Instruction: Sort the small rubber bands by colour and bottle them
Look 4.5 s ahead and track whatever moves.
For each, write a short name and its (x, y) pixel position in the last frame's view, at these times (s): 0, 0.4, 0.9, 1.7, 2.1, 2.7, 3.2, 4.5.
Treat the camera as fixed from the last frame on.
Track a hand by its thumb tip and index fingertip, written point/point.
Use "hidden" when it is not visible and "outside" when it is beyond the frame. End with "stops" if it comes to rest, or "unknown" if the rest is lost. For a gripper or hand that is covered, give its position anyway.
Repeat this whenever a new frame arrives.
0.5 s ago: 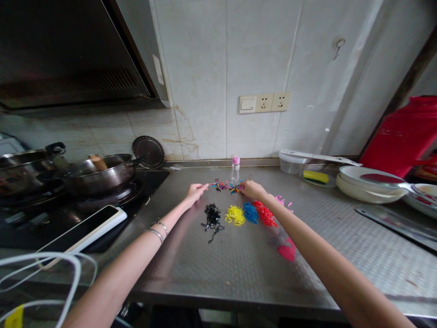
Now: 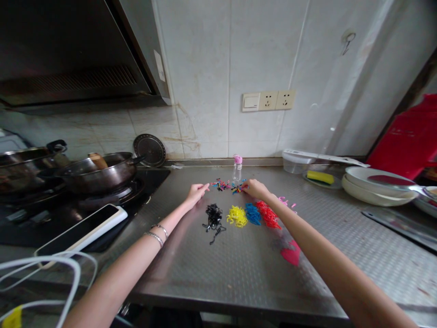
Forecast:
pink rubber band: hidden (244, 184) (267, 187) (286, 203) hidden hidden hidden hidden
blue rubber band: hidden hidden hidden hidden (235, 191) (253, 203) hidden hidden
left hand: (209, 184)/(209, 191) (209, 184)/(208, 192) (208, 184)/(209, 191) (234, 193)/(234, 195) (235, 192)/(236, 194) (251, 204)/(252, 202) (227, 175)/(227, 177) (232, 187)/(233, 188)
right hand: (244, 189)/(242, 189) (245, 185)/(244, 185) (267, 188)/(265, 189) (292, 207)/(287, 207) (290, 205)/(285, 206) (260, 187)/(256, 187) (245, 188)/(240, 187) (259, 198)/(257, 197)

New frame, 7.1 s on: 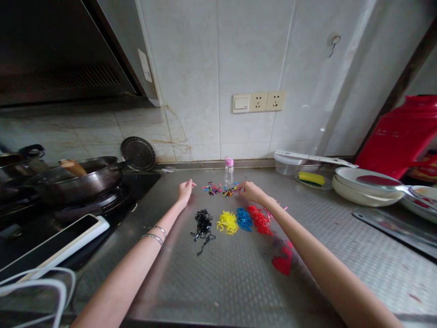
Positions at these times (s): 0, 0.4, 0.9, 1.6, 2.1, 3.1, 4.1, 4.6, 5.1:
pink rubber band: hidden hidden (235, 185) (266, 200) hidden hidden hidden hidden hidden
yellow rubber band: hidden hidden hidden hidden hidden (224, 192) (225, 207) hidden hidden
left hand: (192, 179)/(196, 186) (191, 181)/(196, 187) (191, 181)/(195, 187) (193, 182)/(197, 188) (213, 189)/(214, 191) (226, 191)/(225, 195) (223, 208)/(222, 209) (217, 199)/(219, 200) (201, 190)/(204, 191)
right hand: (241, 193)/(236, 191) (235, 191)/(233, 191) (236, 188)/(234, 188) (277, 200)/(266, 199) (281, 198)/(269, 196) (280, 200)/(271, 198) (277, 202)/(271, 201) (275, 197)/(268, 194) (240, 192)/(232, 186)

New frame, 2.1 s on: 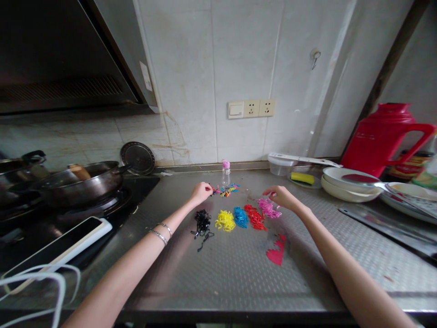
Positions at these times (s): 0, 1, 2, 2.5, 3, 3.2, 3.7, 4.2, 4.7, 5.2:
yellow rubber band: hidden (222, 193) (222, 206) hidden hidden hidden hidden hidden hidden hidden
yellow rubber band: hidden hidden hidden hidden hidden hidden hidden (225, 196) (225, 207) (224, 212)
left hand: (211, 191)/(212, 192) (223, 192)/(223, 195) (221, 207)/(220, 208) (215, 199)/(217, 200) (200, 191)/(203, 192) (200, 191)/(203, 192) (199, 191)/(202, 193) (199, 192)/(202, 194) stops
right hand: (274, 197)/(264, 195) (274, 198)/(266, 197) (271, 200)/(265, 200) (269, 196)/(263, 193) (236, 192)/(229, 187) (230, 196)/(224, 191) (231, 194)/(230, 195) (229, 199)/(227, 200) (227, 208)/(224, 208) (229, 212)/(224, 214)

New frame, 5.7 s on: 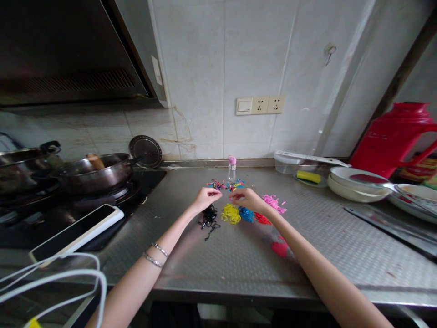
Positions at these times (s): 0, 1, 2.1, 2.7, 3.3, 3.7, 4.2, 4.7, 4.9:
yellow rubber band: hidden hidden hidden (237, 188) (232, 197) hidden hidden hidden hidden
left hand: (222, 196)/(222, 196) (229, 188)/(229, 189) (237, 187)/(236, 189) (236, 190)/(235, 191) (231, 198)/(230, 200) (227, 199)/(227, 200) (210, 194)/(213, 197) stops
right hand: (234, 202)/(229, 199) (272, 191)/(270, 193) (267, 194)/(264, 195) (266, 195)/(264, 196) (265, 195)/(263, 196) (262, 193)/(260, 193) (254, 189)/(248, 188) (244, 187)/(239, 186) (245, 187)/(240, 187)

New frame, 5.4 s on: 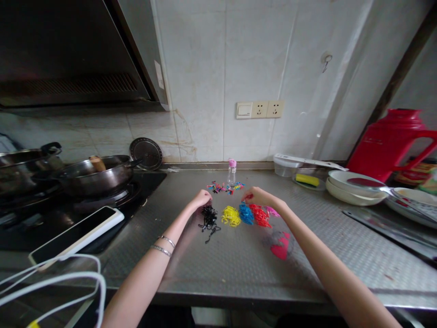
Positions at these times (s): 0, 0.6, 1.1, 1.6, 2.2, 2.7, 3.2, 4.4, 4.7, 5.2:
black rubber band: hidden hidden (214, 191) (208, 198) hidden hidden hidden hidden hidden hidden
left hand: (209, 198)/(213, 201) (207, 192)/(207, 193) (213, 191)/(215, 191) (207, 195)/(208, 196) (210, 197)/(211, 198) (217, 195)/(217, 199) (216, 195)/(217, 197) (216, 196)/(217, 196) (228, 192)/(228, 192) (232, 192)/(232, 195)
right hand: (248, 201)/(241, 202) (251, 199)/(246, 198) (251, 201)/(244, 201) (253, 200)/(246, 200) (253, 200)/(247, 200) (252, 200)/(246, 199) (247, 195)/(241, 194) (247, 190)/(241, 188) (263, 202)/(253, 202) (271, 205)/(262, 204)

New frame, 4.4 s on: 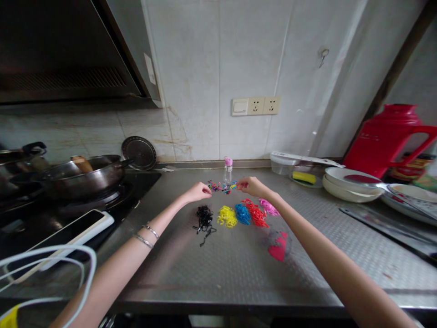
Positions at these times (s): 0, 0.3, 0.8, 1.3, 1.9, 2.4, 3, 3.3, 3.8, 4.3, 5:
red rubber band: hidden hidden (230, 191) (248, 199) hidden hidden hidden hidden hidden hidden hidden
red rubber band: hidden hidden hidden hidden hidden hidden (240, 180) (245, 188) (250, 196) hidden hidden
black rubber band: hidden hidden hidden hidden (231, 195) (231, 195) (231, 195) (231, 195) (231, 195) (232, 195) (205, 207)
left hand: (211, 197)/(213, 196) (224, 192)/(224, 192) (228, 192)/(229, 195) (246, 199)/(247, 200) (211, 180)/(212, 186) (198, 179)/(202, 188) (198, 180)/(202, 189) (200, 183)/(202, 189) (228, 193)/(228, 194) (231, 193)/(232, 196) (205, 208)/(205, 207)
right hand: (244, 190)/(237, 187) (260, 202)/(250, 201) (268, 204)/(259, 204) (270, 197)/(263, 197) (259, 187)/(253, 186) (242, 186)/(238, 184) (245, 183)/(239, 181) (251, 192)/(244, 190) (261, 196)/(250, 197) (267, 200)/(256, 201) (252, 197)/(242, 199)

